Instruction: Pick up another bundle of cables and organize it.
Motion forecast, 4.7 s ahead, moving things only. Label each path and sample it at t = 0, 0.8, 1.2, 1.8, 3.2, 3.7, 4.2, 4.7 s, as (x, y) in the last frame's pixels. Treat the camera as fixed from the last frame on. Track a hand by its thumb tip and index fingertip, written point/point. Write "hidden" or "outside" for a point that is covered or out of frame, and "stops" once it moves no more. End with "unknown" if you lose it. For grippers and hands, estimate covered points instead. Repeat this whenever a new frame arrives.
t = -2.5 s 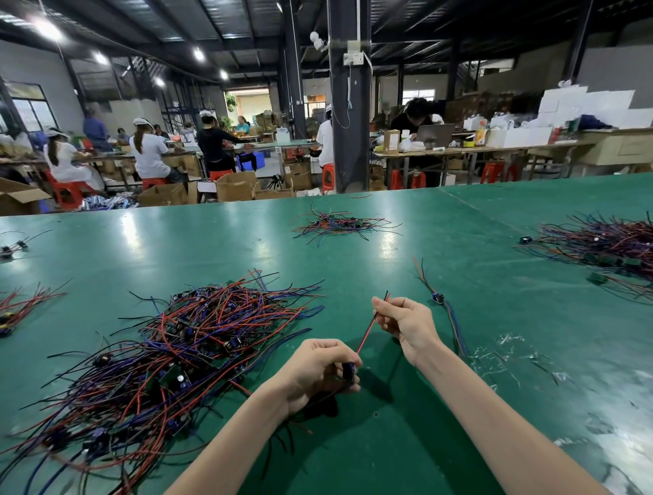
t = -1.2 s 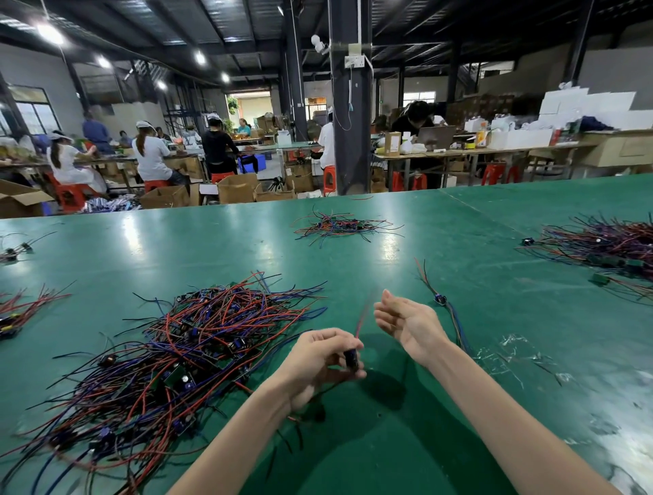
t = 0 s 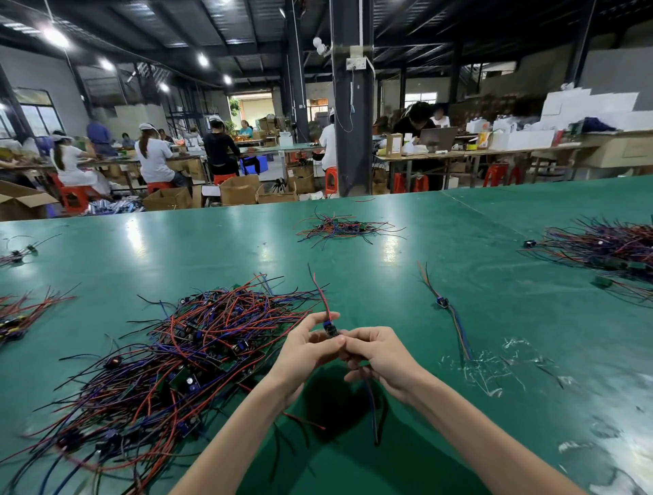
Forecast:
small black module with red, blue and black wires: (331, 329) (325, 327) (327, 325) (321, 323) (286, 310) (284, 309) (298, 313) (339, 311)
left hand: (344, 340)/(341, 317) (340, 335)/(334, 314) (342, 340)/(335, 312) (335, 334)/(329, 308) (305, 315)/(292, 295) (301, 315)/(287, 295) (312, 321)/(302, 301) (339, 337)/(332, 317)
right hand: (337, 339)/(332, 344) (334, 356)/(334, 356) (335, 353)/(333, 352) (332, 356)/(336, 357) (331, 371)/(325, 367) (341, 367)/(326, 364) (346, 368)/(336, 368) (344, 338)/(351, 345)

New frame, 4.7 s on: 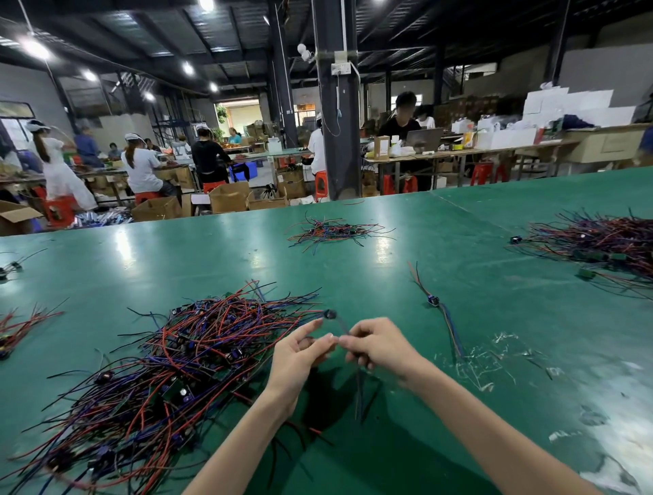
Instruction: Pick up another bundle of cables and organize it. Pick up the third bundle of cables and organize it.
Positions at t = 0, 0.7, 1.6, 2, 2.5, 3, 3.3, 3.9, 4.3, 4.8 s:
small black module with red, blue and black wires: (331, 314) (402, 314) (427, 299) (407, 292) (434, 303) stops
small black module with red, blue and black wires: (255, 406) (255, 406) (255, 406) (255, 406) (257, 404) (283, 361) (297, 369) (300, 370) (323, 361) (352, 357)
left hand: (332, 340)/(325, 321) (330, 345)/(334, 332) (322, 345)/(330, 339) (262, 344)/(271, 329) (249, 355)/(256, 354) (289, 330)/(288, 334) (279, 352)/(296, 339) (316, 356)/(299, 360) (330, 348)/(326, 360) (346, 371)/(355, 367)
right hand: (337, 341)/(345, 348) (412, 306)/(415, 311) (435, 301)/(433, 298) (394, 310)/(400, 296) (438, 329)/(436, 310) (394, 324)/(382, 319) (345, 357)/(333, 353) (342, 364)/(327, 359) (332, 343)/(333, 351) (343, 334)/(355, 346)

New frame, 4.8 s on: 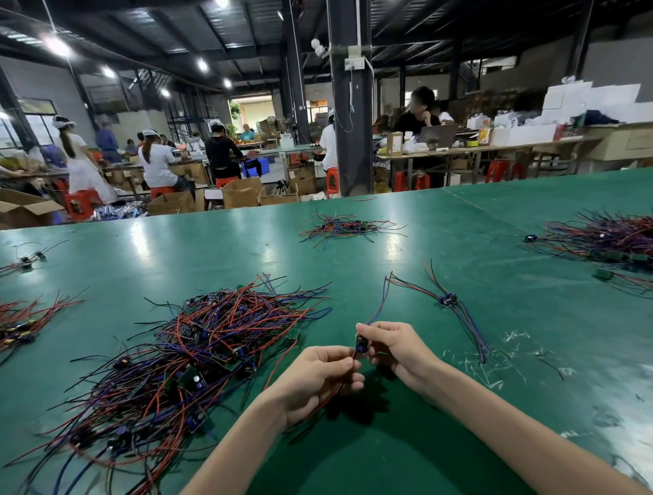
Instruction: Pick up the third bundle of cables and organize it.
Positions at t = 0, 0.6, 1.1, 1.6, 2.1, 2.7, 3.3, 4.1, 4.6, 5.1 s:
small black module with red, blue and black wires: (361, 345) (362, 349) (359, 362) (359, 375) (356, 375) (356, 376) (353, 383) (357, 388) (354, 383) (360, 385)
left hand: (354, 363)/(364, 360) (361, 356)/(362, 360) (359, 347)/(369, 357) (365, 362)/(369, 366) (366, 359)/(366, 368) (368, 354)/(361, 367) (367, 360)/(360, 372) (368, 363)/(361, 376) (362, 358)/(363, 370) (368, 364)/(364, 376)
right hand: (353, 328)/(364, 339) (351, 332)/(364, 339) (350, 336)/(367, 342) (349, 349)/(360, 352) (350, 342)/(353, 342) (348, 335)/(351, 336) (353, 326)/(371, 328) (381, 298)/(393, 314) (345, 345)/(352, 353) (373, 312)/(385, 321)

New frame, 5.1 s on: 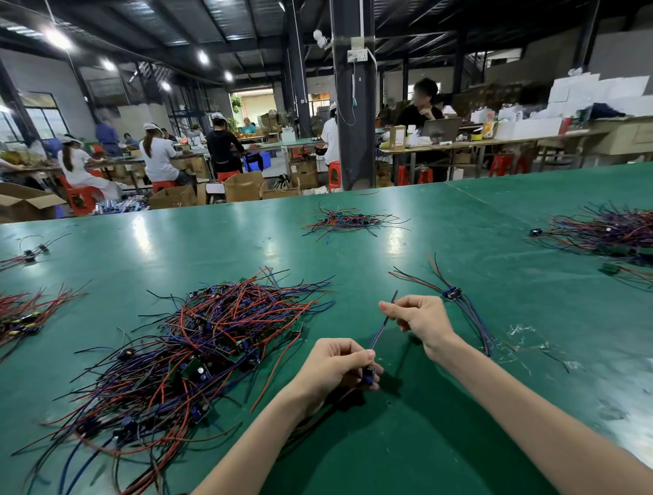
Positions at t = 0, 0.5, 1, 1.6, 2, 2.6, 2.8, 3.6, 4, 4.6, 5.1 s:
small black module with red, blue and black wires: (367, 376) (370, 377) (373, 382) (378, 384) (377, 385) (380, 387) (381, 389) (376, 378) (354, 351) (343, 334) (340, 332)
left hand: (372, 357)/(368, 368) (376, 358)/(369, 371) (381, 362)/(375, 374) (385, 365)/(380, 376) (386, 366)/(381, 378) (388, 368)/(383, 380) (390, 368)/(384, 380) (382, 357)/(375, 366) (356, 328)/(358, 341) (339, 315)/(346, 325) (332, 317)/(337, 327)
right hand: (376, 305)/(389, 315) (392, 289)/(396, 304) (395, 296)/(401, 305) (387, 296)/(395, 305) (383, 292)/(389, 305) (387, 297)/(394, 307) (385, 291)/(391, 305) (395, 279)/(399, 294) (401, 281)/(392, 306) (332, 349)/(330, 357) (335, 352)/(328, 360)

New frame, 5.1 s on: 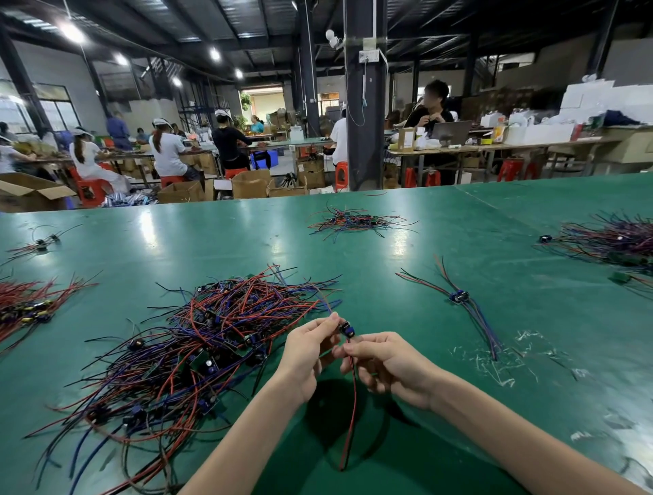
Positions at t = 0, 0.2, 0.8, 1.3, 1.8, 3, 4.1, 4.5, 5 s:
small black module with red, blue and black wires: (347, 330) (351, 325) (353, 325) (353, 330) (354, 341) (352, 326) (351, 317) (352, 318) (346, 312)
left hand: (339, 314)/(344, 325) (346, 315)/(357, 329) (360, 325)/(365, 340) (357, 320)/(356, 342) (359, 331)/(351, 350) (363, 338)/(363, 346) (359, 331)/(360, 335) (359, 331)/(361, 334) (354, 326)/(359, 333)
right hand: (342, 350)/(335, 356) (345, 344)/(339, 349) (353, 343)/(346, 353) (352, 345)/(344, 356) (356, 353)/(354, 364) (353, 346)/(346, 358) (353, 344)/(349, 357) (353, 346)/(347, 359) (352, 338)/(349, 355)

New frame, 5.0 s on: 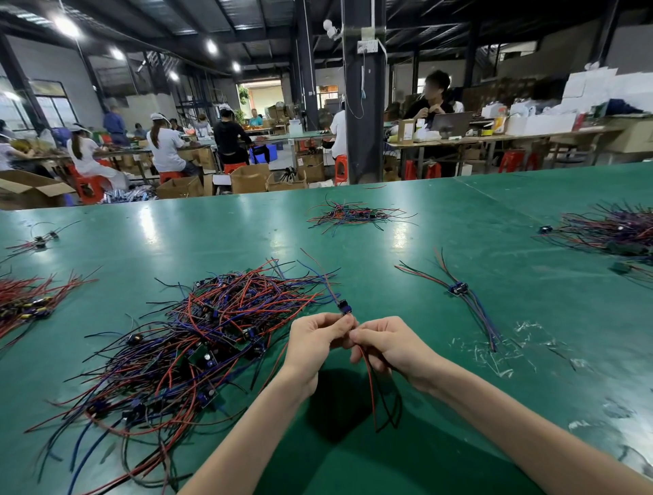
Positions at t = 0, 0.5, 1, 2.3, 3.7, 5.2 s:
small black module with red, blue and black wires: (344, 306) (329, 302) (307, 299) (297, 290) (343, 303) (289, 282)
left hand: (352, 320)/(357, 327) (337, 313)/(342, 318) (319, 309)/(322, 314) (306, 298)/(307, 301) (352, 316)/(353, 325) (297, 290)/(301, 293)
right hand: (350, 332)/(347, 349) (344, 344)/(341, 358) (336, 357)/(332, 371) (354, 362)/(338, 368) (351, 328)/(355, 345) (348, 361)/(343, 363)

